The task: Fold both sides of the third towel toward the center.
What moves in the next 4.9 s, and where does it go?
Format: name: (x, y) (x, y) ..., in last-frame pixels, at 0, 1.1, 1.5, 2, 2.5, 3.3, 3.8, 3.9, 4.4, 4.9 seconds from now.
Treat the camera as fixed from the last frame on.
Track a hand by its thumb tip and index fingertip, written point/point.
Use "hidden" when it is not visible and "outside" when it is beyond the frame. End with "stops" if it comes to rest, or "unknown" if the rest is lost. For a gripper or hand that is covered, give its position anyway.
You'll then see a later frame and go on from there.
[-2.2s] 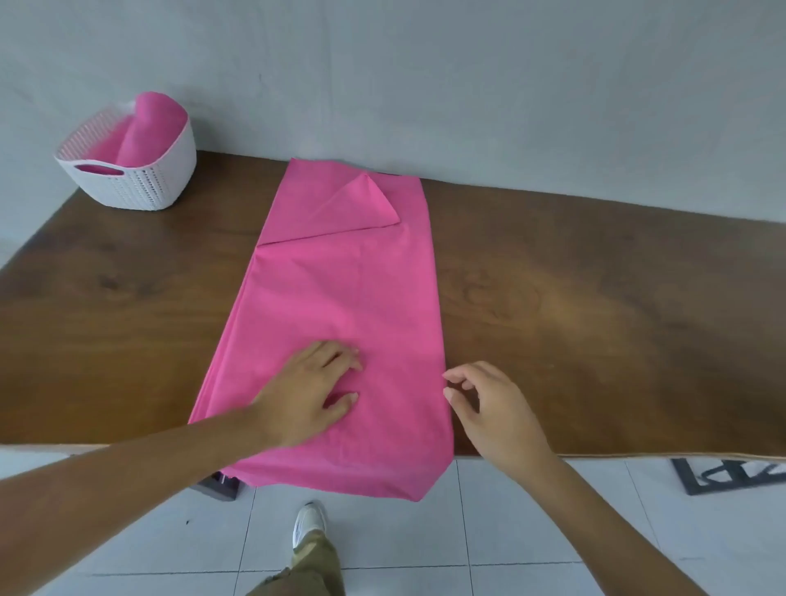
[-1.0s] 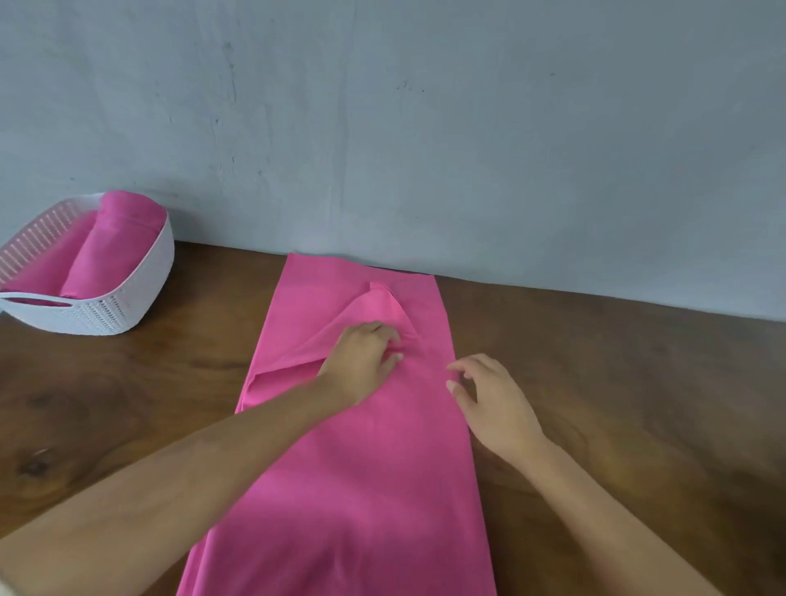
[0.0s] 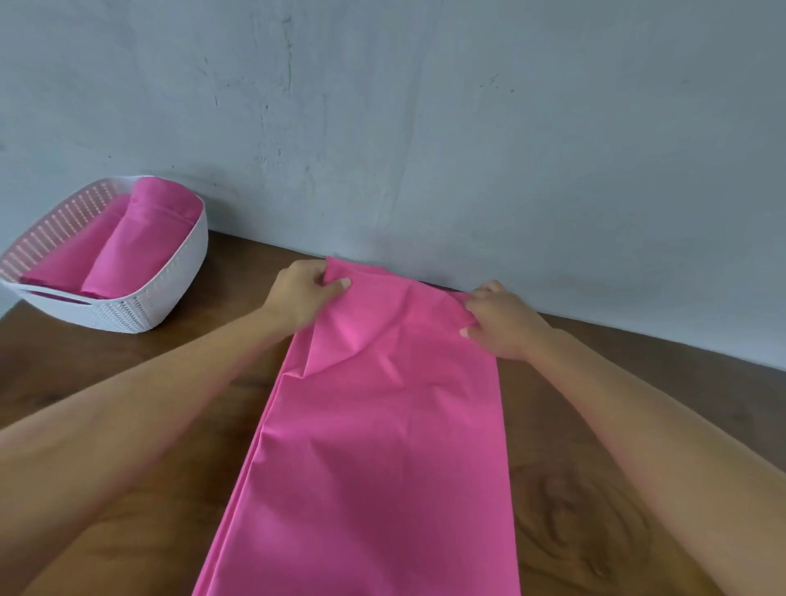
pink towel: (381, 449) (386, 449) (386, 443) (380, 519) (379, 556) outside outside outside outside outside
left hand: (347, 280)/(328, 295) (348, 262)/(321, 264) (335, 253)/(322, 250) (291, 366)/(290, 368) (281, 484)/(270, 492) outside outside outside outside outside
right hand: (462, 329)/(476, 325) (501, 314)/(498, 314) (524, 324)/(516, 313) (521, 442)/(522, 440) (505, 537)/(502, 538) outside outside outside outside outside

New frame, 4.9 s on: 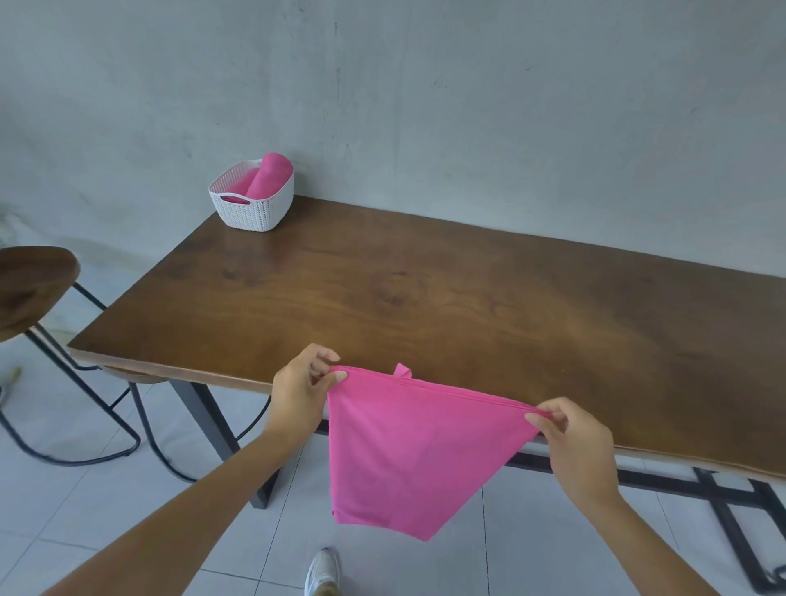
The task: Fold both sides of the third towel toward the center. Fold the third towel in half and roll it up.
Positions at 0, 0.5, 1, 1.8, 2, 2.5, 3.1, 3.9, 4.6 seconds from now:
pink towel: (414, 452) (431, 431) (442, 427) (452, 361) (453, 347) (447, 333) (441, 353) stops
left hand: (341, 373)/(339, 364) (356, 333)/(356, 334) (379, 284)/(371, 284) (408, 232)/(401, 241) (410, 225)/(403, 235) (415, 212)/(396, 226) (435, 226)/(415, 219) (484, 270)/(475, 255) (484, 274)/(474, 258)
right hand: (531, 413)/(533, 422) (511, 370)/(514, 372) (508, 308)/(515, 314) (516, 251)/(521, 258) (516, 241)/(521, 249) (514, 226)/(525, 244) (506, 231)/(523, 234) (511, 293)/(528, 278) (543, 398)/(568, 385)

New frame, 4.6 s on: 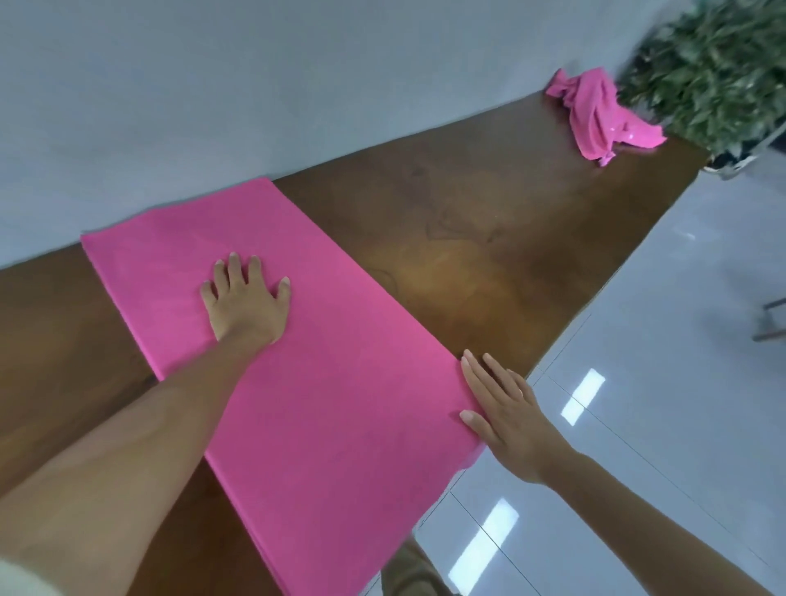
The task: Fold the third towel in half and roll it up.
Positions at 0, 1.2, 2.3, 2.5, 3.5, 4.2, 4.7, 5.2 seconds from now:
pink towel: (295, 375) (305, 379) (349, 424) (335, 449) (288, 458) (301, 557) (301, 557) (258, 501)
left hand: (281, 279)/(250, 260) (345, 269)/(343, 269) (284, 255)/(270, 239) (248, 259)/(230, 243) (264, 429)/(252, 367) (308, 545)/(282, 448) (251, 532)/(248, 508) (63, 411)/(78, 426)
right hand: (469, 408)/(465, 361) (468, 396)/(486, 404) (551, 487)/(560, 496) (542, 534)/(558, 541) outside outside/(446, 531) (436, 518)/(425, 501) (328, 441)/(323, 419)

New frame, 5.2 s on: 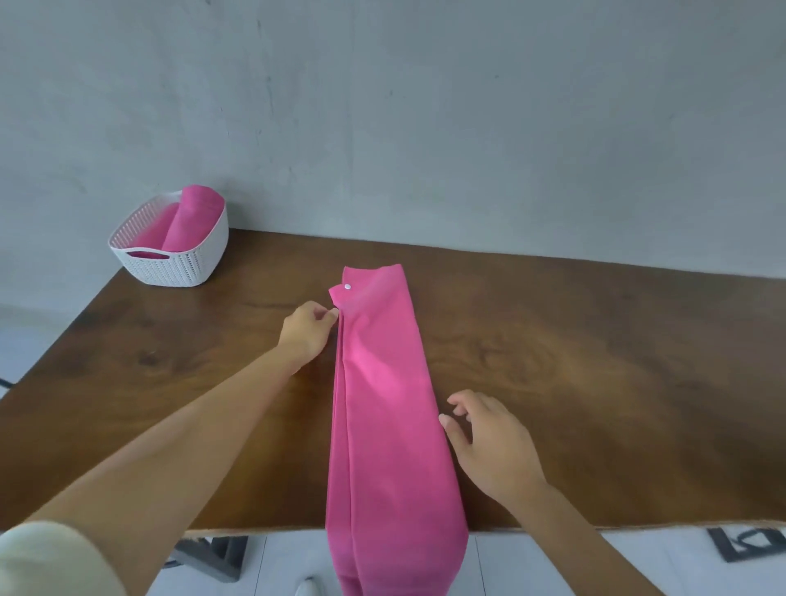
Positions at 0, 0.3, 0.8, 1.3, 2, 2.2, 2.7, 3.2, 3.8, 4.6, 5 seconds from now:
pink towel: (387, 418) (385, 388) (377, 367) (376, 349) (371, 331) (370, 330) (362, 330) (363, 359) (403, 448) outside outside
left hand: (333, 309)/(330, 322) (342, 287)/(328, 304) (354, 280)/(351, 277) (384, 291)/(378, 292) (344, 269)/(346, 275) (354, 264)/(354, 272) (351, 261)/(343, 264) (352, 295)/(346, 293) (382, 394)/(376, 394) outside (468, 577)/(460, 590)
right hand: (446, 415)/(450, 402) (432, 361)/(435, 351) (422, 301)/(424, 297) (417, 265)/(381, 252) (403, 260)/(400, 258) (397, 261)/(399, 255) (418, 262)/(414, 260) (432, 305)/(432, 304) (465, 413)/(471, 403) outside (569, 568)/(594, 554)

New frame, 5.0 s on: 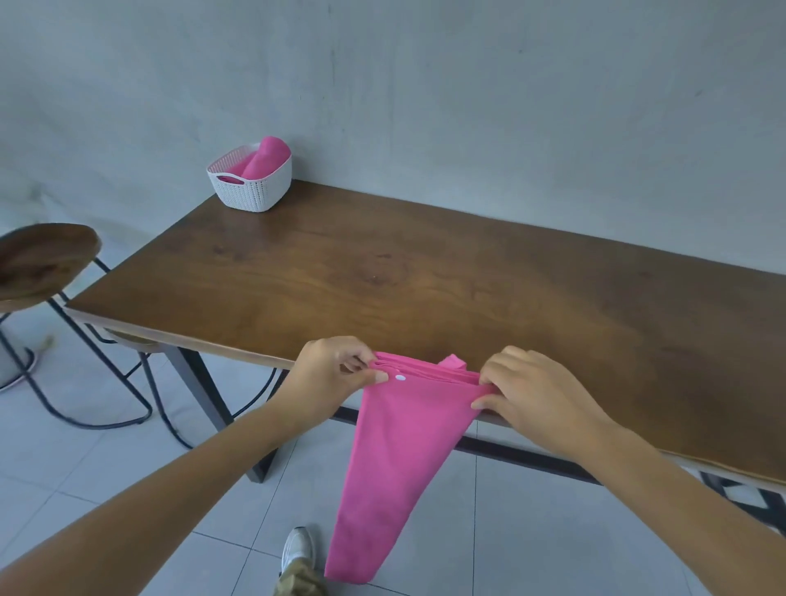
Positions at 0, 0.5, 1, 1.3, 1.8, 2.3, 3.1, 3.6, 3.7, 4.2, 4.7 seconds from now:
pink towel: (395, 461) (404, 450) (404, 417) (409, 409) (410, 399) (416, 373) (438, 306) (437, 285) (438, 282) (433, 297) (433, 297)
left hand: (386, 380)/(376, 381) (396, 385)/(385, 385) (391, 358)/(382, 359) (386, 336)/(372, 316) (391, 316)/(381, 313) (404, 270)/(390, 269) (427, 220)/(416, 226) (433, 204)/(410, 211) (434, 202)/(410, 210) (437, 220)/(422, 216) (444, 250)/(447, 240)
right hand: (469, 403)/(492, 397) (486, 396)/(495, 401) (466, 378)/(481, 380) (450, 351)/(454, 340) (441, 338)/(447, 333) (447, 283)/(457, 282) (467, 231)/(475, 238) (468, 214)/(482, 228) (470, 212)/(484, 225) (463, 220)/(481, 235) (462, 266)/(476, 272)

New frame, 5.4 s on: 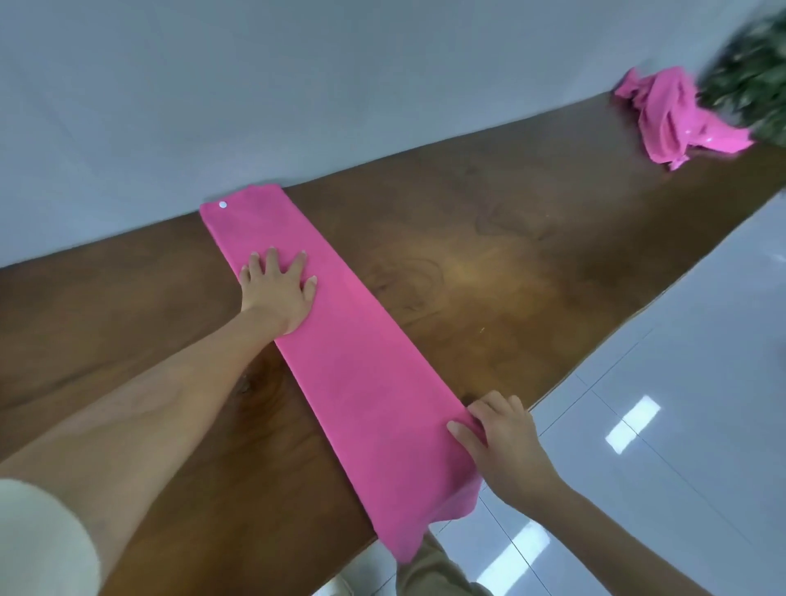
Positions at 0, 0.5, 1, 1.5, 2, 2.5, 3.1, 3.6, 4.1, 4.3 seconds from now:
pink towel: (350, 362) (361, 343) (352, 320) (351, 298) (351, 298) (354, 295) (363, 291) stops
left hand: (310, 276)/(299, 255) (305, 290)/(271, 270) (290, 297)/(229, 286) (400, 305)/(384, 272) (482, 305)/(468, 286) (475, 289)/(439, 289) (440, 269)/(443, 253) (466, 280)/(454, 282) (474, 307)/(467, 306) (485, 309)/(468, 307)
right hand: (449, 418)/(467, 434) (492, 367)/(517, 383) (466, 293)/(500, 301) (451, 247)/(464, 242) (508, 283)/(488, 257) (535, 287)/(546, 273) (576, 245)/(556, 235) (596, 264)/(587, 270) (597, 307)/(584, 295) (595, 298)/(586, 292)

